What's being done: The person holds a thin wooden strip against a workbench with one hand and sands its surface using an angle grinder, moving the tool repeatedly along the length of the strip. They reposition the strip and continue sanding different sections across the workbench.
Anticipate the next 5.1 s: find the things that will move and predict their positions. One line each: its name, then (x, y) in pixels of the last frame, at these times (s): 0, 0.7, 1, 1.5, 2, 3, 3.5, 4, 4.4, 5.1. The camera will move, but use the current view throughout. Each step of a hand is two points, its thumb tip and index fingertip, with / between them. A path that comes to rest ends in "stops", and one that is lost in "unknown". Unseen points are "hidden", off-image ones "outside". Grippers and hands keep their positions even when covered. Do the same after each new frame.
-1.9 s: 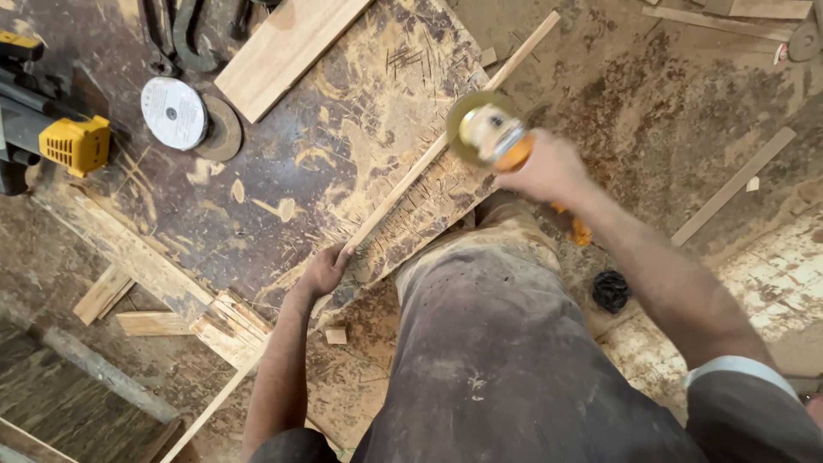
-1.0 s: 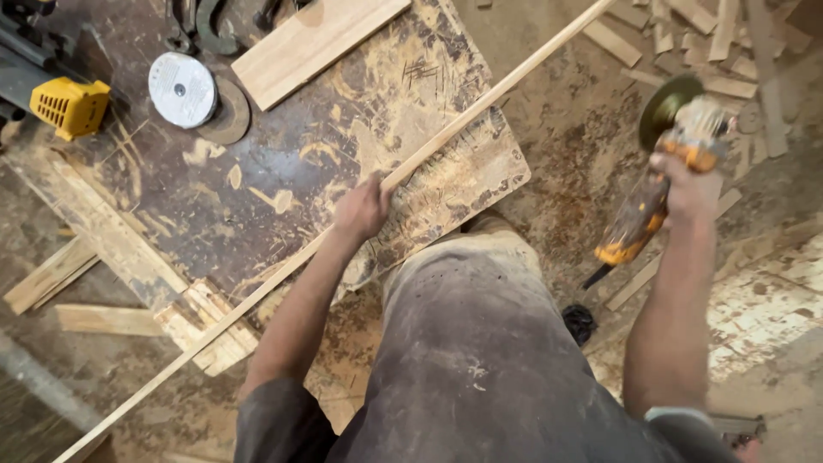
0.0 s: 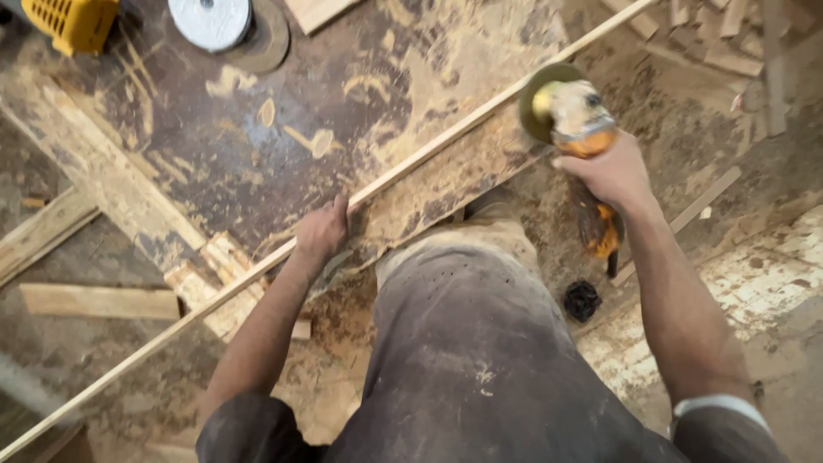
long thin wooden strip: (356, 201) (359, 209) (359, 210) (353, 215) (348, 210) (305, 255) (365, 204) (352, 206) (356, 204) (362, 211)
orange angle grinder: (585, 148) (641, 90) (501, 169) (716, 64) (497, 166) (556, 130) (504, 167) (678, 44) (717, 78) (519, 159)
left hand: (351, 208)/(341, 202) (358, 214)/(346, 216) (354, 217)/(340, 223) (346, 220)/(334, 224) (343, 212)/(333, 223) (372, 211)/(356, 215) (364, 212)/(350, 216) (345, 214)/(335, 217) (356, 212)/(339, 213) (364, 225)/(345, 224)
right hand: (557, 162)/(572, 138) (608, 98)/(629, 79) (494, 196)/(518, 154) (685, 36)/(710, 32) (488, 193)/(512, 156) (533, 155)/(549, 129) (495, 199)/(514, 169) (642, 49)/(669, 34) (695, 70)/(712, 47) (503, 186)/(517, 152)

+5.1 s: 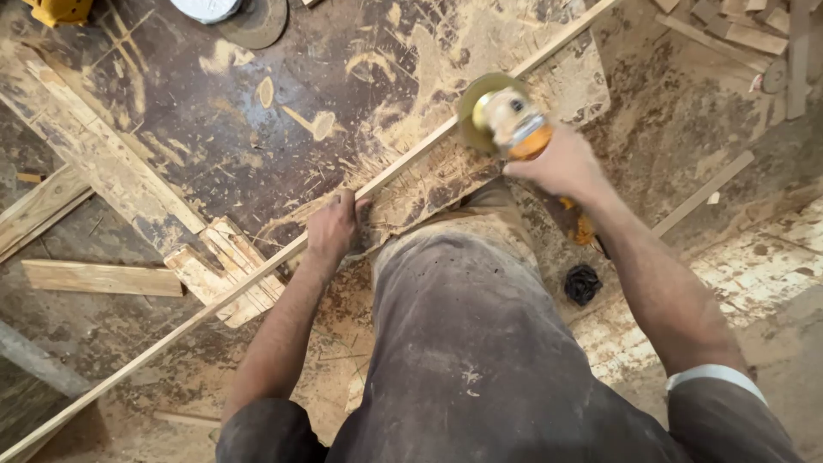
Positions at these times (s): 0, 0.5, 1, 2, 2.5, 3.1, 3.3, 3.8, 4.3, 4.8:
long thin wooden strip: (364, 193) (361, 195) (352, 202) (345, 202) (355, 197) (355, 201) (353, 198) (371, 178) (370, 183) (389, 169)
orange angle grinder: (529, 144) (645, 86) (531, 141) (568, 108) (623, 73) (701, 55) (730, 35) (582, 101) outside (591, 83)
left hand: (366, 208)/(346, 206) (365, 205)/(347, 204) (352, 210)/(335, 214) (341, 208)/(329, 212) (355, 204)/(338, 211) (355, 207)/(338, 213) (349, 205)/(336, 207) (337, 203)/(329, 211) (335, 210)/(325, 219) (343, 206)/(328, 216)
right hand: (511, 172)/(527, 136) (606, 95)/(630, 75) (514, 172)/(539, 138) (545, 133)/(576, 104) (598, 102)/(610, 83) (663, 50)/(684, 33) (697, 12)/outside (557, 126)/(586, 100) outside (580, 115)/(604, 78)

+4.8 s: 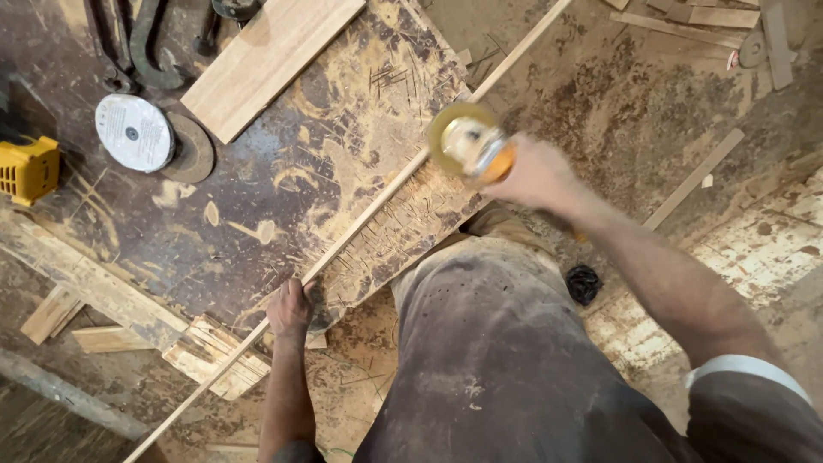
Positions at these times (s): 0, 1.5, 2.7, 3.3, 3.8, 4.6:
long thin wooden strip: (350, 234) (293, 285) (313, 282) (323, 274) (328, 269) (320, 278)
orange angle grinder: (494, 161) (542, 232) (406, 262) (453, 235) (427, 244) (466, 216)
left hand: (311, 277)/(299, 288) (294, 294)/(283, 293) (313, 291)/(304, 291) (323, 281)/(314, 279) (327, 279)/(318, 280) (320, 287)/(306, 290)
right hand: (486, 194)/(508, 151) (521, 234)/(535, 210) (401, 290)/(416, 248) (437, 255)/(449, 230) (414, 272)/(427, 242) (460, 248)/(476, 215)

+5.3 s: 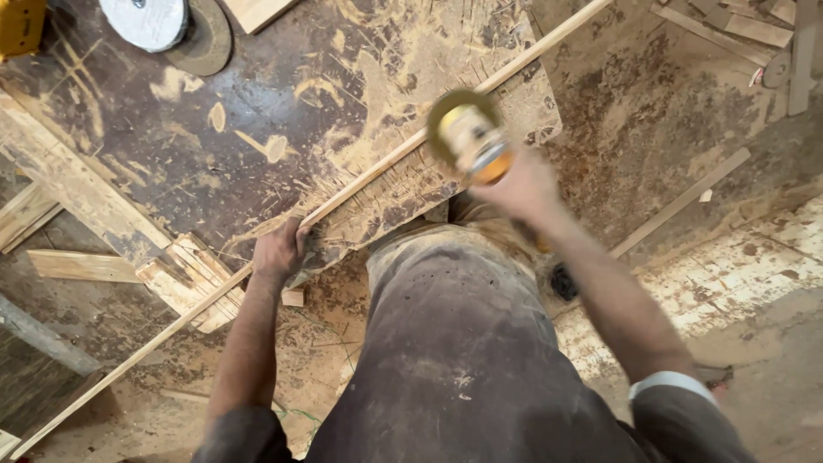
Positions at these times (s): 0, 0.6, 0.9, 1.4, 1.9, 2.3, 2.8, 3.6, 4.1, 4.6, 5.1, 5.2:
long thin wooden strip: (316, 216) (331, 208) (332, 210) (322, 219) (325, 216) (307, 222) (301, 224) (294, 227) (301, 226) (295, 228) (308, 213) (313, 206)
orange angle grinder: (489, 162) (714, 44) (528, 139) (643, 76) (649, 129) (478, 178) (539, 131) (585, 114) (518, 129) (548, 109) (561, 94) (634, 48)
left hand: (305, 224)/(297, 230) (310, 228)/(295, 231) (312, 228)/(296, 232) (319, 227)/(300, 232) (318, 228)/(305, 231) (308, 231)/(296, 233) (299, 234)/(289, 236) (291, 238)/(280, 240) (289, 242)/(280, 247) (286, 241)/(279, 239) (279, 239)/(274, 237) (281, 238)/(273, 236)
right hand: (476, 192)/(504, 157) (678, 33)/(699, 17) (515, 173)/(546, 121) (614, 93)/(636, 71) (631, 120)/(651, 90) (456, 203)/(469, 177) (510, 139)/(532, 115) (553, 110)/(576, 90) (492, 165)/(530, 127) (521, 139)/(560, 105) (532, 126)/(565, 97) (598, 57)/(627, 37)

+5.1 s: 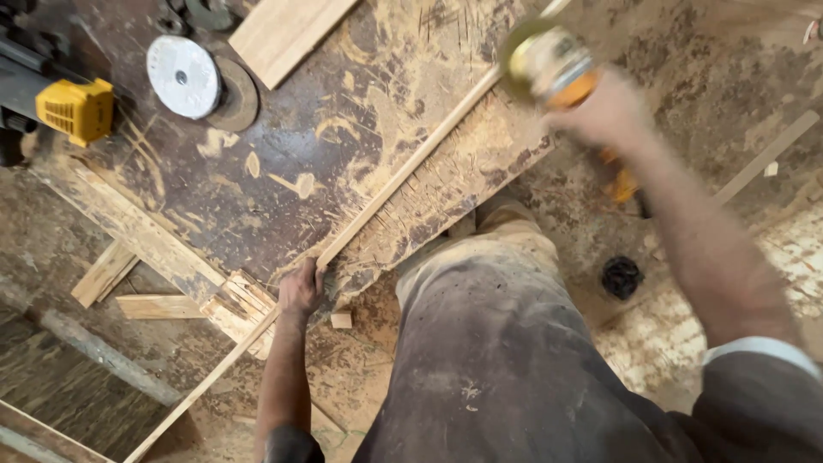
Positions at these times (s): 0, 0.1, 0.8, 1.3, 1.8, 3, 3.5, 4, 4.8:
long thin wooden strip: (343, 239) (347, 232) (350, 201) (331, 225) (334, 243) (338, 246) (339, 245) (338, 242) (346, 243)
orange angle grinder: (572, 93) (642, 35) (661, 148) (590, 204) (454, 193) (436, 205) (428, 211) (473, 178) (530, 120)
left hand: (320, 267)/(315, 265) (321, 266)/(314, 265) (346, 210)/(336, 202) (335, 238)/(318, 233) (332, 257)/(321, 259) (338, 252)/(331, 252) (338, 253)/(330, 253) (335, 253)/(326, 253) (335, 258)/(329, 261)
right hand: (546, 129)/(577, 94) (605, 50)/(633, 25) (649, 132)/(661, 112) (576, 198)/(587, 180) (442, 221)/(453, 195) (424, 234)/(438, 207) (423, 240)/(432, 212) (454, 210)/(477, 173) (508, 155)/(525, 125)

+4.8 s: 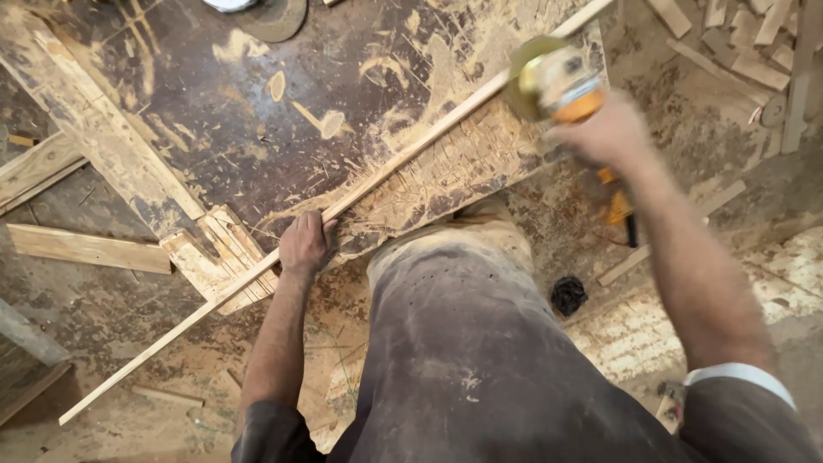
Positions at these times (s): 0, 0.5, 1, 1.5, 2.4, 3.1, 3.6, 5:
orange angle grinder: (580, 113) (649, 69) (500, 158) (651, 73) (609, 108) (593, 116) (556, 152) (606, 110)
right hand: (552, 142)/(571, 117) (616, 79)/(638, 59) (489, 188)/(514, 151) (618, 84)/(637, 62) (585, 114)/(597, 94) (568, 132)/(583, 109) (532, 171)/(544, 149) (578, 108)/(596, 91)

